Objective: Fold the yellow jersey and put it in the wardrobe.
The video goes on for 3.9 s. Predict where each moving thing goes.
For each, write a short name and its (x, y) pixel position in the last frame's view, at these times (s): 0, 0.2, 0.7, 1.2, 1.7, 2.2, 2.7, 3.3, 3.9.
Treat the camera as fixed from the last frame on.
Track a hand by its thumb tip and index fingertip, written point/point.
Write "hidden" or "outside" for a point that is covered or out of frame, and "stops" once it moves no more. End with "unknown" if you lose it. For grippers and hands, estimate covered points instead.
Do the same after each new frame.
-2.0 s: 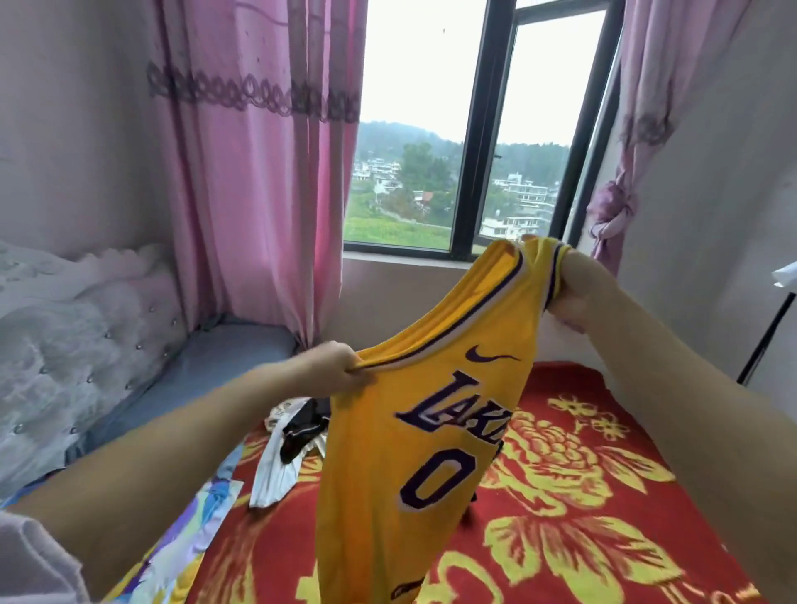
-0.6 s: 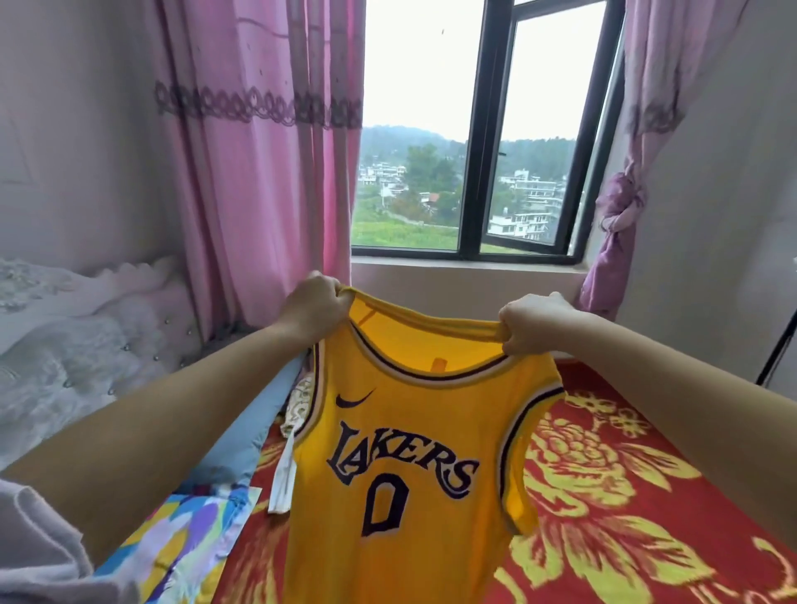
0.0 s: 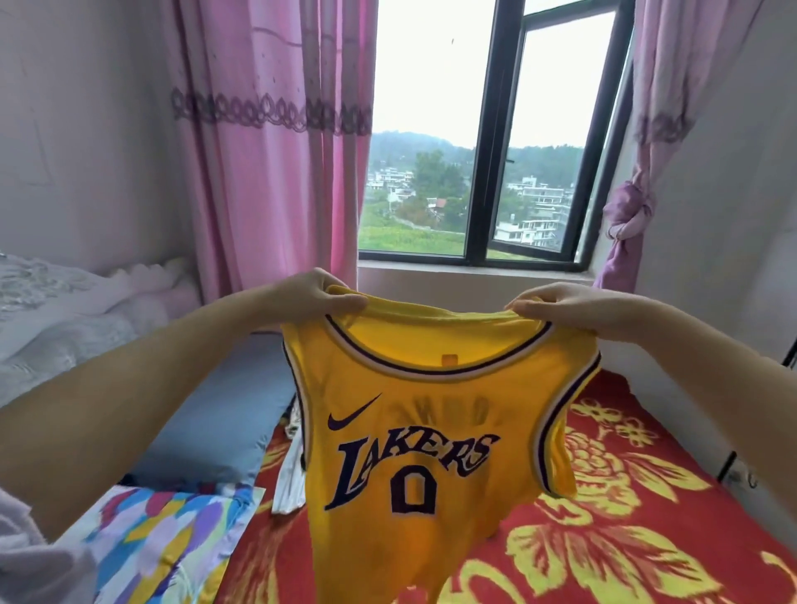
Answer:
yellow Lakers jersey: (417, 455) (425, 461) (418, 496) (432, 443) (442, 428) (435, 406) outside (413, 603) outside
left hand: (370, 301)/(348, 324) (359, 302)/(342, 325) (436, 306)/(450, 317) (433, 329)/(427, 319) (440, 298)/(422, 289) (450, 359)/(442, 348) outside outside outside
right hand: (508, 311)/(500, 319) (529, 335)/(533, 341) (428, 286)/(422, 325) (473, 319)/(450, 316) (492, 314)/(484, 320) (484, 358)/(483, 369) outside outside outside

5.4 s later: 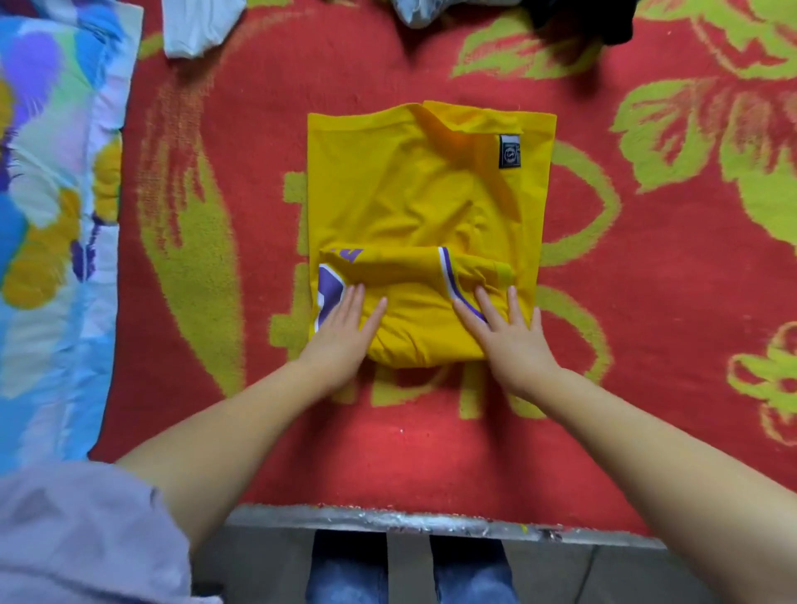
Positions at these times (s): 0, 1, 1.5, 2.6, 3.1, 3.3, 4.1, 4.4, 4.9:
yellow Lakers jersey: (427, 237) (424, 305) (426, 296) outside outside outside outside outside outside
left hand: (345, 335)/(382, 291) (327, 245)/(299, 227) (378, 334)/(410, 288) outside outside outside outside outside outside
right hand: (502, 343)/(459, 294) (510, 255)/(528, 236) (456, 333)/(423, 288) outside outside outside outside outside outside

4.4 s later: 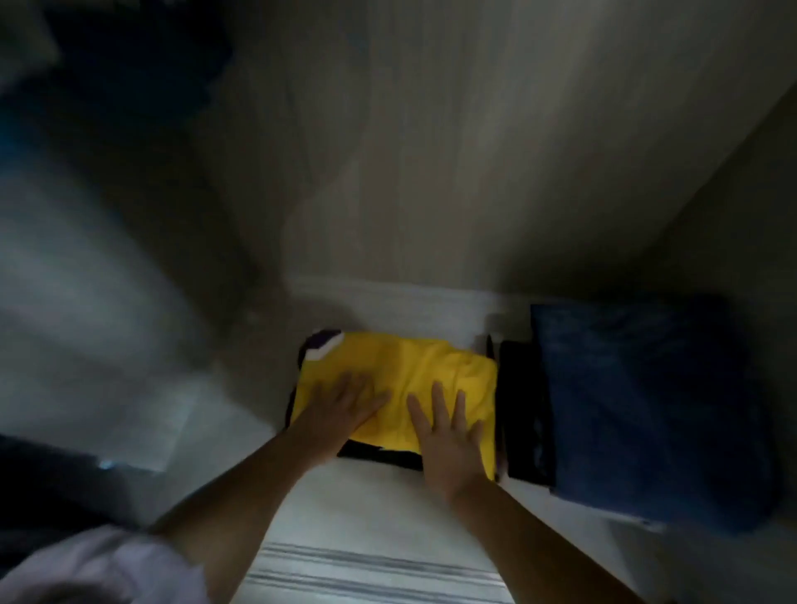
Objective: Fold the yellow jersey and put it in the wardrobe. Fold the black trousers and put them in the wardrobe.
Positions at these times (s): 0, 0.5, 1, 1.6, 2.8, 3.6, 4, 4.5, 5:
yellow Lakers jersey: (398, 386) (401, 388) (421, 413) (421, 413) hidden hidden hidden hidden hidden
left hand: (320, 456)/(379, 387) (381, 413)/(406, 353) unknown
right hand: (431, 436)/(413, 388) (446, 410)/(444, 371) unknown

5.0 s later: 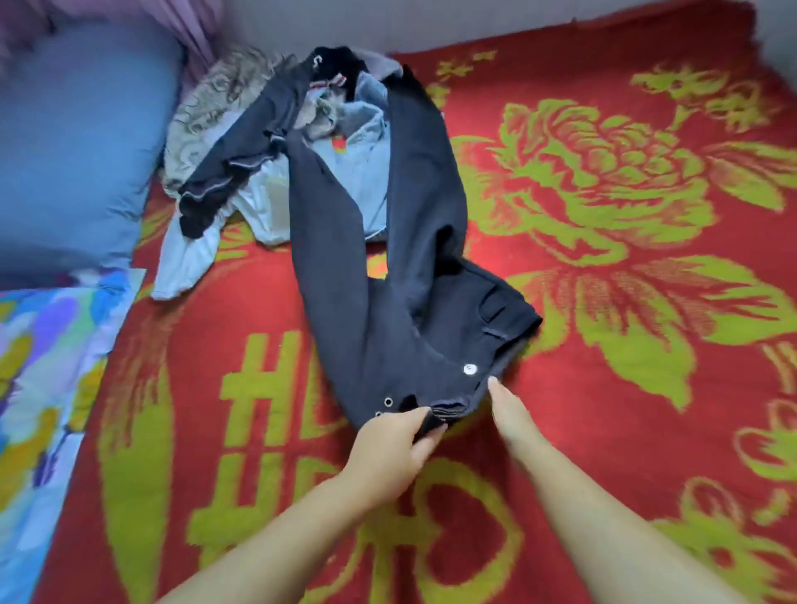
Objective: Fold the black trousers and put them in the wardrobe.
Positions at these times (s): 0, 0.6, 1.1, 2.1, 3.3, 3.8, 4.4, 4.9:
black trousers: (398, 305) (285, 343) hidden (442, 520) (491, 511) (451, 508) (453, 475) (475, 482)
left hand: (445, 424)/(440, 422) (317, 585)/(330, 537) unknown
right hand: (486, 380)/(475, 387) (364, 137)/(303, 98) unknown

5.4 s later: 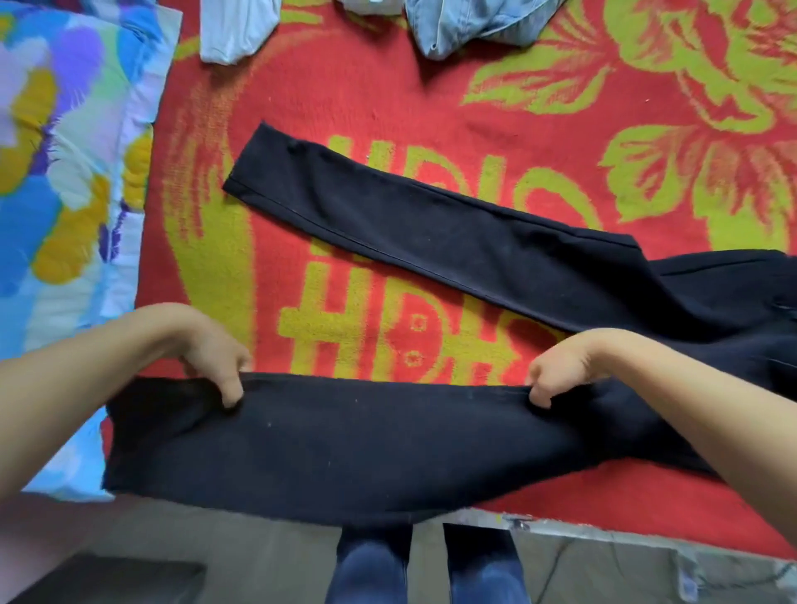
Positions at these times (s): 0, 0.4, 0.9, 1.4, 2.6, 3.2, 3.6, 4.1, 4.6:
black trousers: (573, 392) (560, 347) (537, 339) (506, 371) (596, 390) (575, 388) (573, 395) (624, 419) (513, 382)
left hand: (224, 406)/(225, 406) (228, 313)/(229, 310) (326, 185)/(333, 182) (232, 368)/(271, 329) (611, 438)/(618, 423) (512, 421)/(519, 372) (545, 443)/(559, 396) (708, 369)/(723, 385) (516, 374)/(491, 366)
right hand: (543, 409)/(537, 423) (493, 334)/(487, 333) (564, 252)/(566, 238) (560, 399)/(539, 381) outside/(789, 426) (781, 404)/(774, 392) outside (693, 445)/(695, 405) (649, 434)/(636, 389)

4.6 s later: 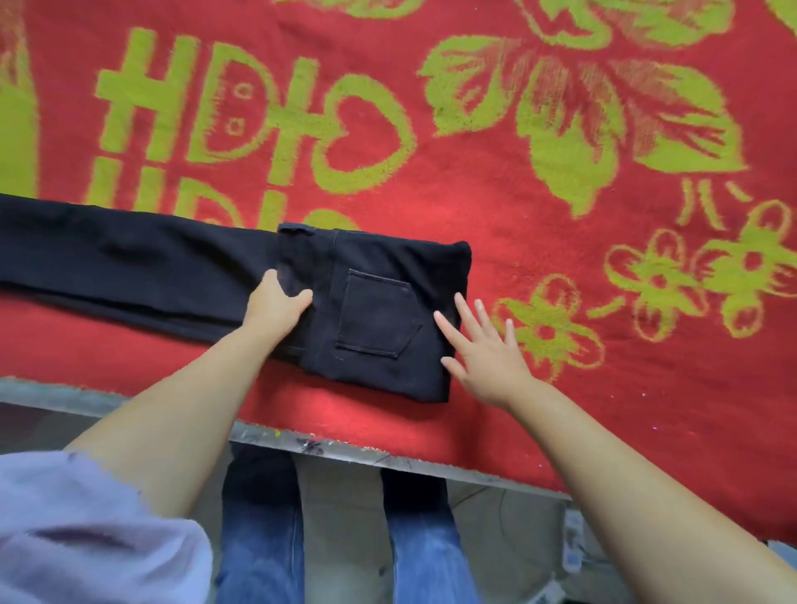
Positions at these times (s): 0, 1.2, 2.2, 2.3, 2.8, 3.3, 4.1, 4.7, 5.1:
black trousers: (299, 293) (136, 274) outside outside outside outside outside outside outside
left hand: (310, 287)/(291, 280) (95, 276)/(96, 267) outside outside (8, 250)/outside (87, 267)/(12, 245) outside outside unknown
right hand: (443, 356)/(437, 310) (195, 250)/(210, 206) outside outside (2, 235)/outside (118, 242)/(18, 232) outside outside outside

